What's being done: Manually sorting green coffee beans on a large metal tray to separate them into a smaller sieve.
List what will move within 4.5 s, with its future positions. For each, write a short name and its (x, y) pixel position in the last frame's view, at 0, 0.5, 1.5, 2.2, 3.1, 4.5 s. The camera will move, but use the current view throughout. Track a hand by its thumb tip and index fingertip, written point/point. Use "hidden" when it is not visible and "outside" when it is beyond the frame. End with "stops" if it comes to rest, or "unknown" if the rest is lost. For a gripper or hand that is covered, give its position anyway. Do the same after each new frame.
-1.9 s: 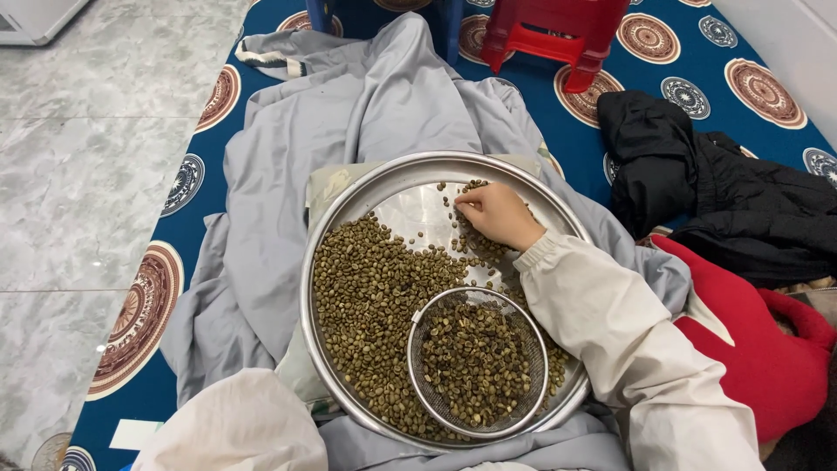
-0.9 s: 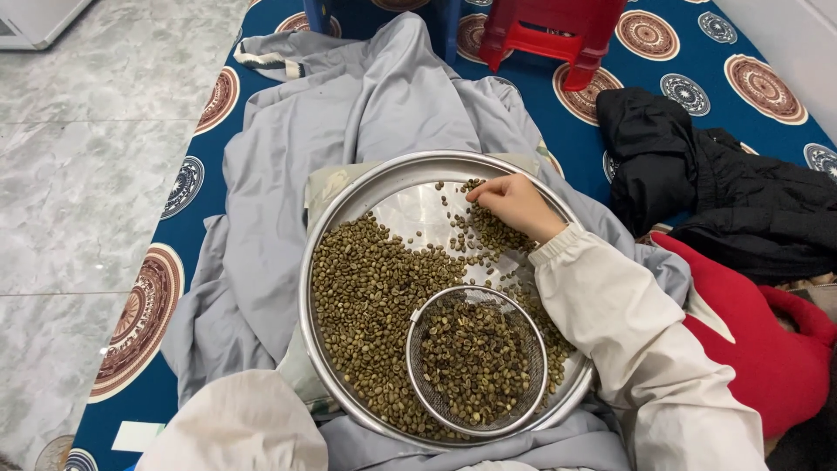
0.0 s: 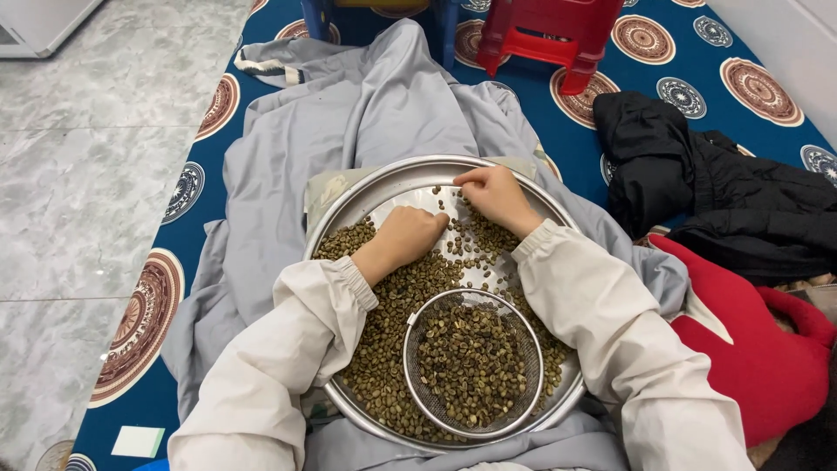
small pile of green coffee beans: (485, 233) (485, 233) (485, 233) (486, 220) (447, 225) (448, 228)
left hand: (435, 226)/(436, 225) (434, 219)/(433, 212) (445, 302)/(455, 306) (445, 321)/(483, 319) (428, 210)/(437, 182) (424, 190)/(421, 185)
right hand: (468, 190)/(455, 183) (459, 194)/(459, 189) (493, 367)/(469, 346) (480, 241)/(502, 196) (445, 212)/(448, 176) (453, 195)/(456, 193)

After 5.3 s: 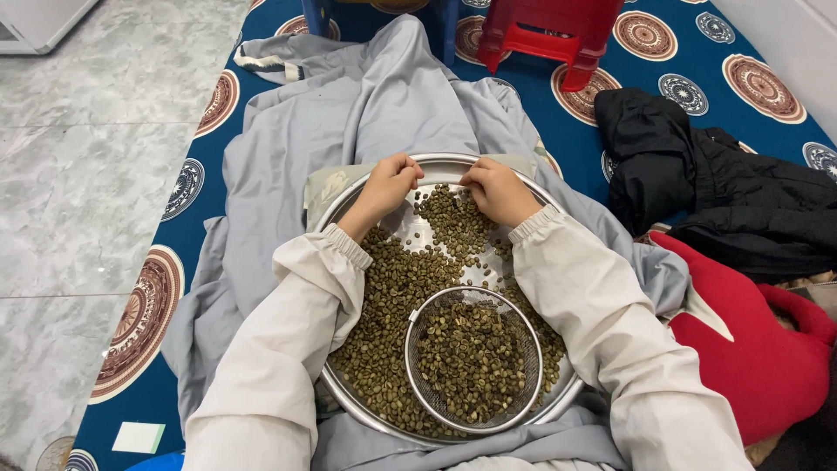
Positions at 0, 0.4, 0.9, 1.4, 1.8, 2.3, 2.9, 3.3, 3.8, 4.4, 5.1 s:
left hand: (410, 176)/(422, 180) (413, 177)/(422, 186) (412, 180)/(420, 187) (423, 193)/(426, 192) (424, 192)/(423, 191) (440, 173)/(453, 198) (430, 177)/(438, 185) (425, 179)/(434, 187) (427, 166)/(438, 191) (427, 197)/(430, 197) (437, 199)/(428, 193)
right hand: (471, 185)/(465, 184) (463, 193)/(462, 190) (462, 204)/(462, 196) (462, 206)/(463, 199) (458, 203)/(459, 201) (442, 196)/(438, 195) (458, 200)/(455, 197) (447, 198)/(448, 197) (437, 184)/(432, 184) (445, 199)/(445, 195) (446, 197)/(447, 193)

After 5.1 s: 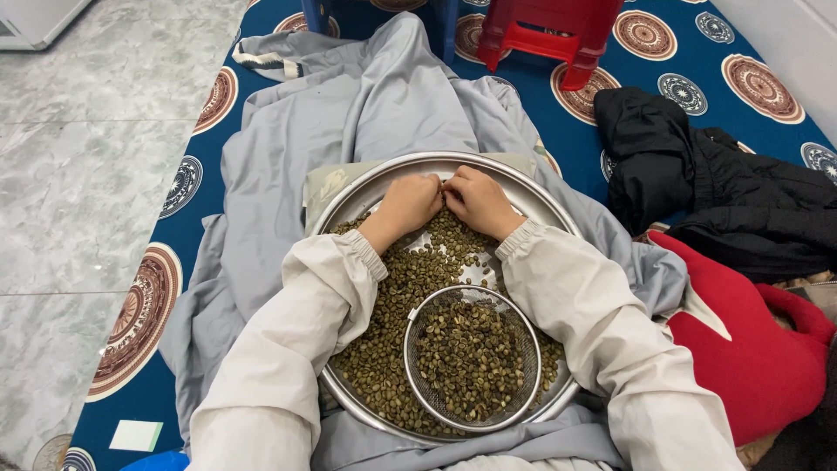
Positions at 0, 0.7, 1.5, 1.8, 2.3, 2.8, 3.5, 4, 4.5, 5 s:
left hand: (438, 198)/(429, 192) (427, 162)/(434, 182) (423, 187)/(422, 189) (426, 182)/(421, 182) (420, 169)/(421, 175) (419, 199)/(422, 200) (431, 202)/(431, 201) (430, 185)/(425, 183) (425, 195)/(432, 195) (429, 198)/(427, 197)
right hand: (447, 195)/(448, 192) (450, 173)/(444, 170) (457, 169)/(454, 168) (470, 167)/(460, 163) (445, 190)/(442, 188) (446, 198)/(434, 192) (447, 191)/(449, 188) (455, 190)/(450, 185) (453, 188)/(449, 181) (467, 197)/(463, 193)

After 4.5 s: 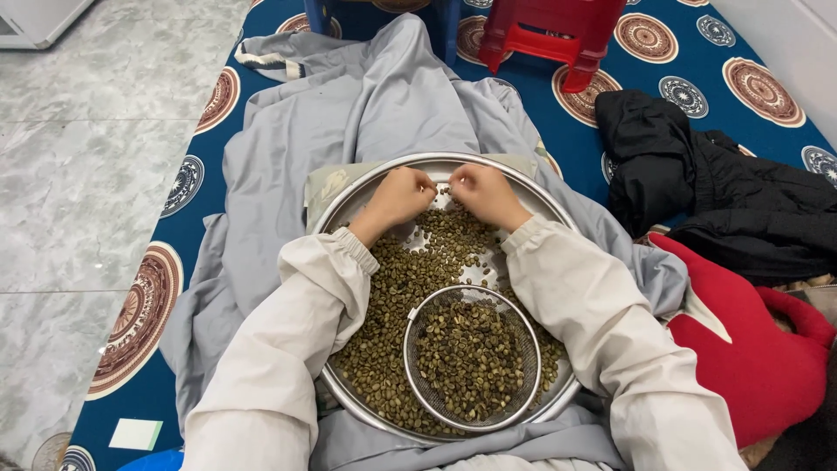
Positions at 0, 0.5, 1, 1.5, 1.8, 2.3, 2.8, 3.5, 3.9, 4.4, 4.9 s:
left hand: (427, 195)/(434, 196) (431, 199)/(429, 197) (435, 190)/(438, 197) (442, 204)/(448, 204) (444, 201)/(445, 200) (447, 203)/(446, 200) (445, 202)/(445, 201) (426, 174)/(428, 175) (444, 199)/(446, 199) stops
right hand: (456, 189)/(451, 182) (469, 198)/(465, 193) (471, 176)/(473, 183) (461, 206)/(460, 201) (460, 204)/(465, 204) (482, 179)/(475, 175) (462, 203)/(459, 202) (478, 174)/(468, 169) (463, 204)/(463, 202) (465, 205)/(468, 208) (489, 173)/(477, 167)

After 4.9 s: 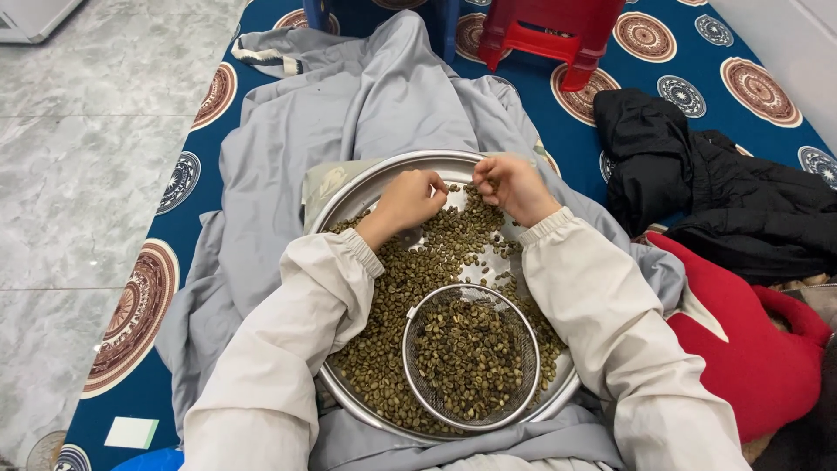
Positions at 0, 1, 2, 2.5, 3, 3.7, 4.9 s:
left hand: (439, 196)/(442, 197) (444, 202)/(442, 199) (426, 208)/(424, 207) (438, 211)/(440, 209) (444, 211)/(447, 205) (444, 208)/(443, 202) (415, 210)/(420, 206)
right hand: (490, 171)/(478, 165) (457, 201)/(452, 198) (456, 215)/(449, 211) (458, 198)/(456, 196) (477, 174)/(459, 176) (460, 186)/(457, 189) (446, 206)/(449, 203)

